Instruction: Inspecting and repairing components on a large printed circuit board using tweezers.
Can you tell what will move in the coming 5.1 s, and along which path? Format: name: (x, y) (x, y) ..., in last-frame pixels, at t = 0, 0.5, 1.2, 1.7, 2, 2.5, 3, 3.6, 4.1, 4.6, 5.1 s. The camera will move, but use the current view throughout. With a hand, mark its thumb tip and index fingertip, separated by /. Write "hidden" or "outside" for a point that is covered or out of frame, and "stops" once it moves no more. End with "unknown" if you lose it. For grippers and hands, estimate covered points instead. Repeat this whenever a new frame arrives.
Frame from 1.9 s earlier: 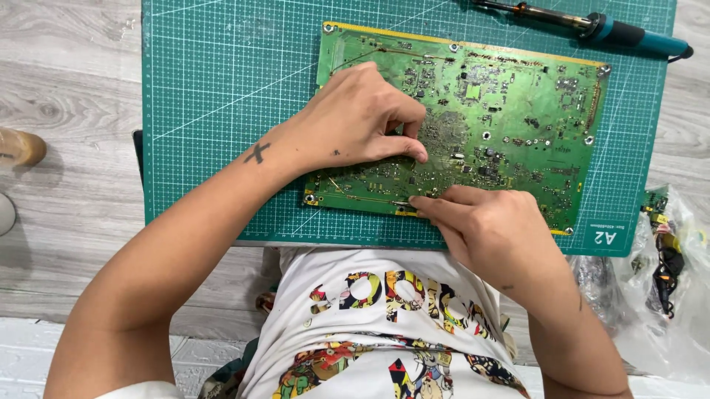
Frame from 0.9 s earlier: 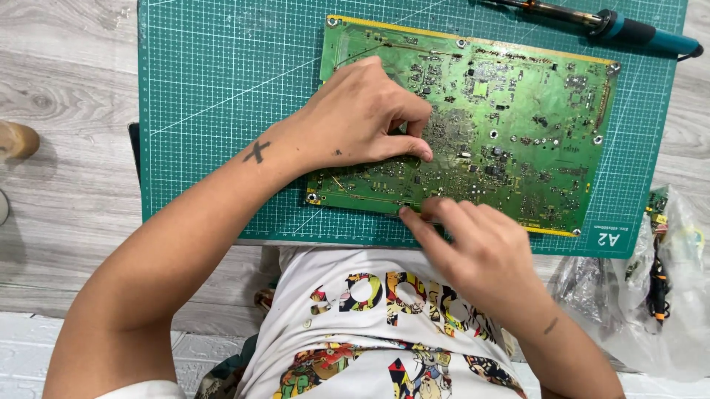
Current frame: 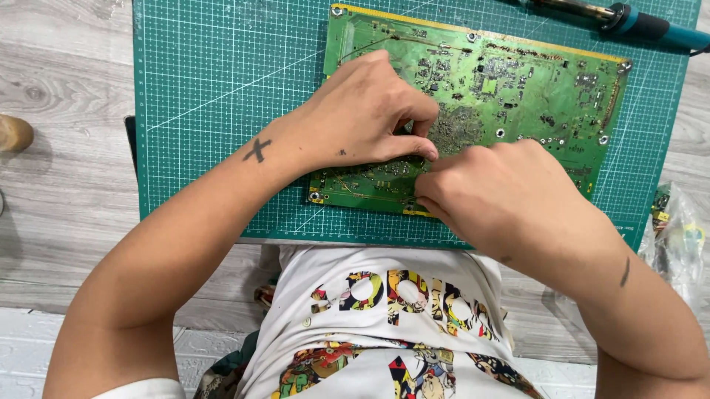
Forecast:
metal tweezers: hidden hidden (430, 183) (438, 175) (439, 170) (440, 169) (441, 167) (440, 163) (437, 187) (440, 202) (444, 218)
left hand: (433, 151)/(398, 135) (433, 149)/(400, 136) (433, 147)/(399, 133) (422, 139)/(406, 133) (418, 135)/(405, 132) (417, 136)/(405, 133) (415, 138)/(406, 135) (416, 138)/(401, 132) (430, 144)/(400, 131) stops
right hand: (430, 197)/(460, 207) (448, 206)/(443, 202) (451, 201)/(430, 177) (449, 189)/(424, 172) (443, 190)/(424, 176) (432, 192)/(421, 178) (431, 191)/(424, 176) (434, 183)/(419, 183) (437, 191)/(426, 189) (441, 214)/(424, 192) (426, 213)/(425, 197)

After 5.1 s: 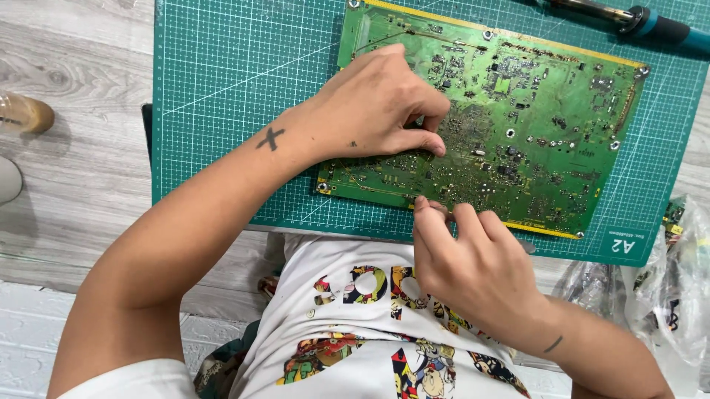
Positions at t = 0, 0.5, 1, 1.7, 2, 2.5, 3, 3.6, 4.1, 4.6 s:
metal tweezers: (451, 216) (478, 212) (469, 211) (463, 216) (458, 217) (454, 218) (473, 217) (495, 217) (485, 218) (472, 220)
left hand: (442, 144)/(409, 130) (441, 148)/(410, 134) (442, 148)/(410, 134) (442, 149)/(408, 135) (445, 148)/(411, 137) (444, 149)/(410, 135) (433, 144)/(410, 135) (426, 201)/(419, 203) (325, 191)/(328, 184) (305, 144)/(308, 153)
right hand: (434, 210)/(433, 194) (459, 211)/(449, 189) (451, 219)/(437, 195) (446, 231)/(433, 197) (438, 231)/(430, 202) (444, 216)/(432, 197) (449, 201)/(441, 191) (488, 226)/(487, 211) (466, 225)/(464, 203) (439, 227)/(431, 204)

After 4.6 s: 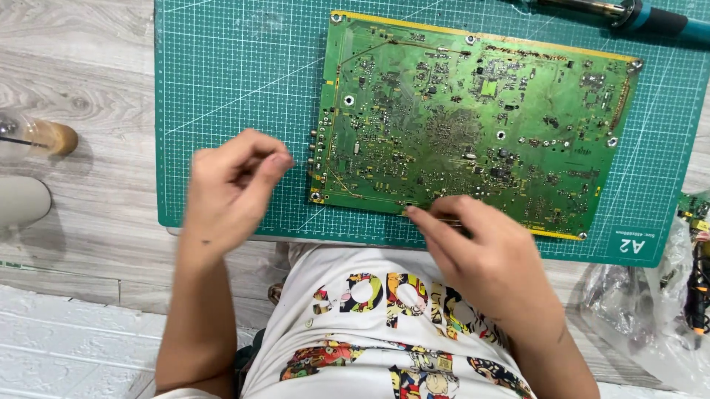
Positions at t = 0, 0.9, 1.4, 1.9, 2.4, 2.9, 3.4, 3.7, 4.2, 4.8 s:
large green circuit board: (467, 123) (499, 145) (483, 131) (488, 98) (480, 95) (481, 97) (483, 98) stops
metal tweezers: (457, 223) (512, 237) (540, 244) (468, 194) (438, 184) (434, 186) (431, 186) (432, 188) (440, 186) (436, 193)
left hand: (288, 155)/(292, 163) (365, 167)/(374, 185) (321, 169)/(319, 181) (326, 162)/(321, 172) (352, 166)/(355, 157) (358, 172)/(355, 167) (368, 168)/(369, 160) stops
right hand: (424, 231)/(414, 208) (436, 249)/(427, 232) (531, 228)/(524, 210) (441, 217)/(424, 173) (412, 190)/(400, 162) (411, 193)/(398, 166) (413, 196)/(397, 166) (410, 196)/(398, 169) (407, 203)/(397, 175) (414, 199)/(407, 179)

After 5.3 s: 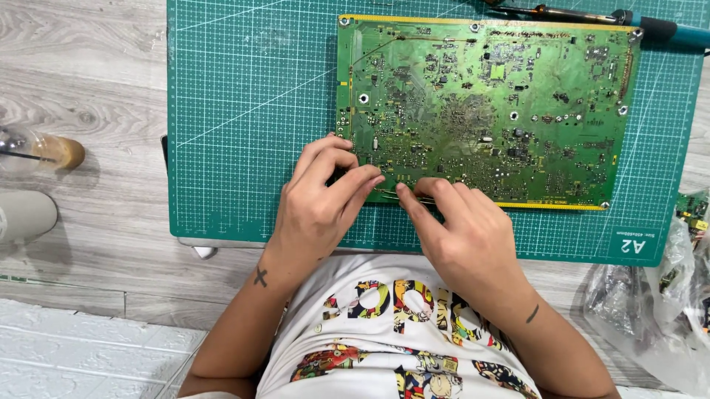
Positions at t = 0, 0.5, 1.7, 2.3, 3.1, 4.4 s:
metal tweezers: (432, 202) (428, 202) hidden (428, 209) (421, 216) hidden
right hand: (411, 204)/(404, 187) (410, 206)/(403, 189) (400, 187)/(398, 194) (415, 222)/(404, 193) (413, 222)/(399, 192) (421, 227)/(403, 182)

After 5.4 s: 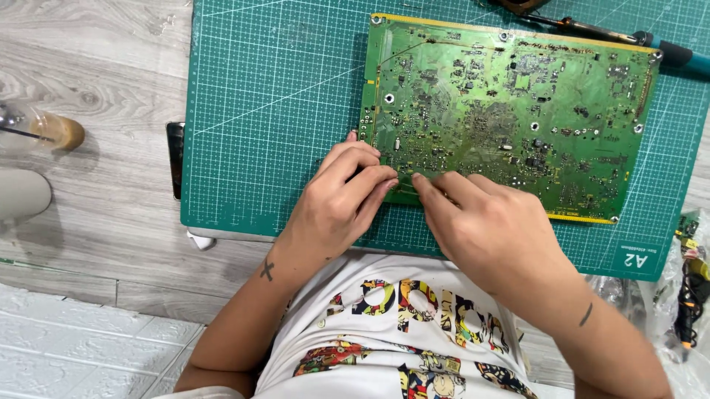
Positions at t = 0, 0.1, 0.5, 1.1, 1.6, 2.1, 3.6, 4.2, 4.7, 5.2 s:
left hand: (392, 185)/(394, 177) (391, 185)/(392, 177) (396, 187)/(401, 180) (413, 195)/(416, 189) (411, 200)/(417, 187) (418, 213)/(418, 191) (419, 213)/(418, 181) (418, 211)/(419, 176) stops
right hand: (432, 202)/(420, 173) (434, 214)/(423, 186) (423, 246)/(416, 225) (440, 235)/(435, 225) (436, 231)/(431, 227) (435, 233)/(431, 224) (437, 231)/(431, 223) stops

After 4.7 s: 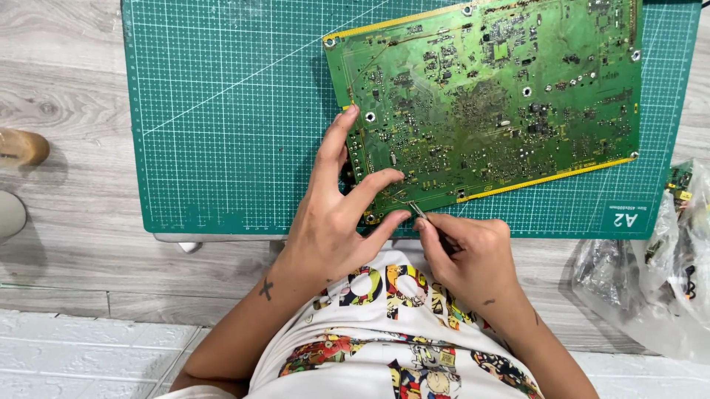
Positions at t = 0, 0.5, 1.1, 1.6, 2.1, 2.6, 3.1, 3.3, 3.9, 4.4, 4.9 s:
metal tweezers: (440, 234) (438, 231) (439, 231) (457, 240) (464, 239) (439, 235) (438, 232) (438, 228) stops
left hand: (405, 213)/(399, 178) (404, 211)/(399, 175) (404, 212)/(398, 176) (402, 210)/(393, 198) (404, 206)/(393, 197) (400, 219)/(397, 193) (404, 217)/(395, 186) (401, 219)/(398, 182) (399, 217)/(399, 175) stops
right hand: (425, 228)/(421, 222) (424, 226)/(421, 221) (424, 226)/(422, 220) (437, 235)/(433, 224) (447, 236)/(443, 223) (427, 232)/(426, 233) (425, 226)/(424, 228) (424, 224)/(421, 220) stops

